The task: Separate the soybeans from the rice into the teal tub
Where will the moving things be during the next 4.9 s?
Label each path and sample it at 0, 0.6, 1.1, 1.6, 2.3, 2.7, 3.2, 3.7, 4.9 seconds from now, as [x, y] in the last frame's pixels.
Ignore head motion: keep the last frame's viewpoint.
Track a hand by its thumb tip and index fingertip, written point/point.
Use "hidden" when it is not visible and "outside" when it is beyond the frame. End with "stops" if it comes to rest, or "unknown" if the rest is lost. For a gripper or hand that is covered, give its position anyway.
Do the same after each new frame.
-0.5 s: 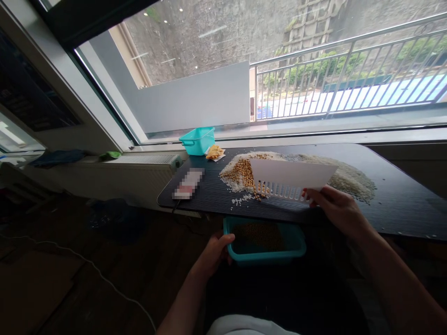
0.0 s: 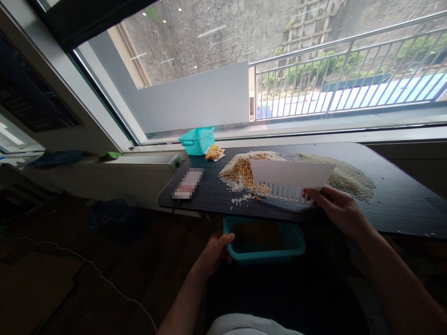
teal plastic tub with soybeans: [264, 241] [264, 241] [264, 241] [261, 240] [257, 238] [234, 237] [255, 241] [264, 239] [263, 243]
white slotted plastic scraper: [290, 180] [289, 180] [287, 182] [280, 187] [261, 194] [230, 189] [292, 171] [295, 176] [321, 196]
left hand: [234, 233]/[233, 241] [234, 232]/[233, 242] [234, 233]/[234, 241] [231, 231]/[231, 239] [225, 230]/[224, 238] [205, 228]/[200, 242] [223, 229]/[219, 240] [235, 233]/[235, 240] [232, 231]/[228, 241]
right hand: [306, 191]/[305, 195] [305, 191]/[304, 196] [304, 193]/[302, 197] [298, 197]/[297, 202] [281, 203]/[278, 204] [248, 196]/[247, 199] [303, 183]/[304, 189] [310, 187]/[310, 193] [340, 214]/[338, 215]

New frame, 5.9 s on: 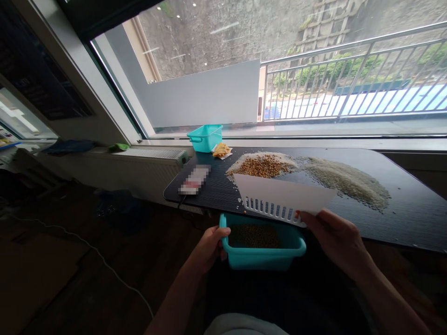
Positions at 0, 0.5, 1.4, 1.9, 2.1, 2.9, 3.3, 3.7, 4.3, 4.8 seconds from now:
teal plastic tub with soybeans: [262, 243] [259, 243] [257, 241] [258, 242] [260, 242] [265, 244] [258, 244] [233, 239] [227, 238] [270, 247]
white slotted plastic scraper: [281, 198] [282, 183] [276, 184] [312, 179] [316, 182] [288, 192] [275, 175] [196, 180] [232, 177] [310, 201]
left hand: [230, 227]/[224, 238] [228, 228]/[222, 240] [228, 228]/[221, 239] [226, 227]/[221, 240] [229, 227]/[223, 238] [233, 227]/[226, 239] [225, 226]/[218, 239] [202, 223]/[195, 236] [197, 223]/[191, 235] [234, 230]/[229, 240]
right hand: [298, 215]/[292, 214] [299, 197]/[296, 199] [293, 197]/[291, 200] [322, 190]/[322, 196] [322, 197]/[322, 200] [301, 208]/[302, 212] [285, 191]/[284, 193] [216, 182]/[215, 183] [249, 179]/[248, 176] [326, 218]/[326, 219]

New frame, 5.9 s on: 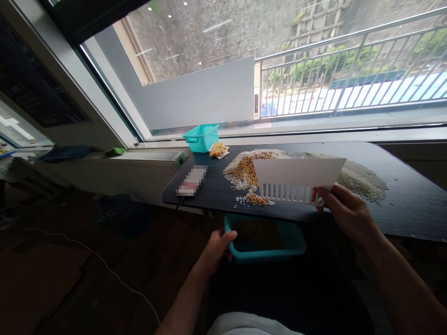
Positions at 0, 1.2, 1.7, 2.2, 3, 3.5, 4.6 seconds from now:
white slotted plastic scraper: [297, 180] [294, 189] [295, 182] [292, 181] [283, 183] stops
right hand: [317, 188]/[315, 194] [318, 194]/[317, 200] [316, 192]/[314, 198] [311, 190]/[310, 195] [303, 192]/[301, 198] stops

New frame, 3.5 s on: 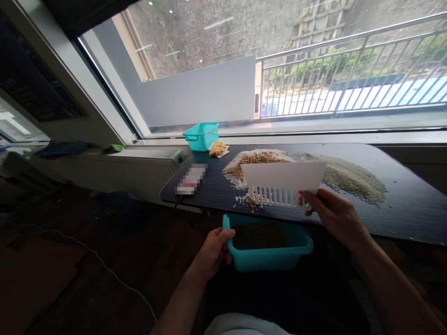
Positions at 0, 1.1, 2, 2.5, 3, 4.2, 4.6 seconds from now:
white slotted plastic scraper: [282, 182] [281, 183] [286, 186] [308, 196] [290, 204] stops
right hand: [303, 192]/[300, 198] [301, 195]/[299, 200] [307, 199]/[304, 203] [322, 218]/[317, 219] [306, 225]/[302, 224] [305, 229]/[300, 225] [303, 228]/[300, 228]

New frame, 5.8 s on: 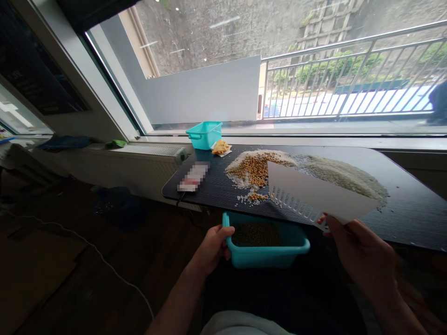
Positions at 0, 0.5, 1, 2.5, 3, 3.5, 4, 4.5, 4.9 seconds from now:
white slotted plastic scraper: [316, 195] [315, 184] [308, 190] [309, 195] [305, 197] [306, 192] [306, 193] [304, 195] [304, 200]
right hand: [325, 218]/[325, 226] [325, 204]/[323, 209] [318, 209]/[317, 213] [323, 214]/[320, 217] [321, 217]/[318, 220] [321, 212]/[317, 216] [320, 212]/[316, 216] [318, 215]/[315, 217] [322, 220]/[317, 221]

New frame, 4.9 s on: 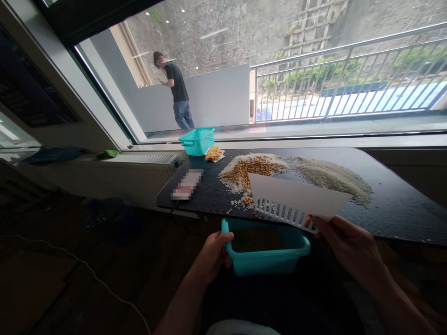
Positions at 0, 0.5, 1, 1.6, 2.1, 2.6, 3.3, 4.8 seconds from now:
teal plastic tub with soybeans: [265, 248] [260, 245] [235, 240] [268, 249] stops
white slotted plastic scraper: [295, 201] [280, 206] [229, 196] [307, 200] [293, 198] [309, 192] [287, 184] [291, 192]
left hand: [234, 230]/[229, 242] [229, 230]/[224, 241] [208, 226]/[202, 241] [232, 229]/[229, 241] stops
right hand: [312, 220]/[309, 221] [302, 220]/[298, 223] [250, 204]/[245, 207] [318, 219]/[316, 219] [308, 218]/[303, 219] [319, 212]/[317, 215] [301, 202]/[299, 206] [308, 208]/[305, 212]

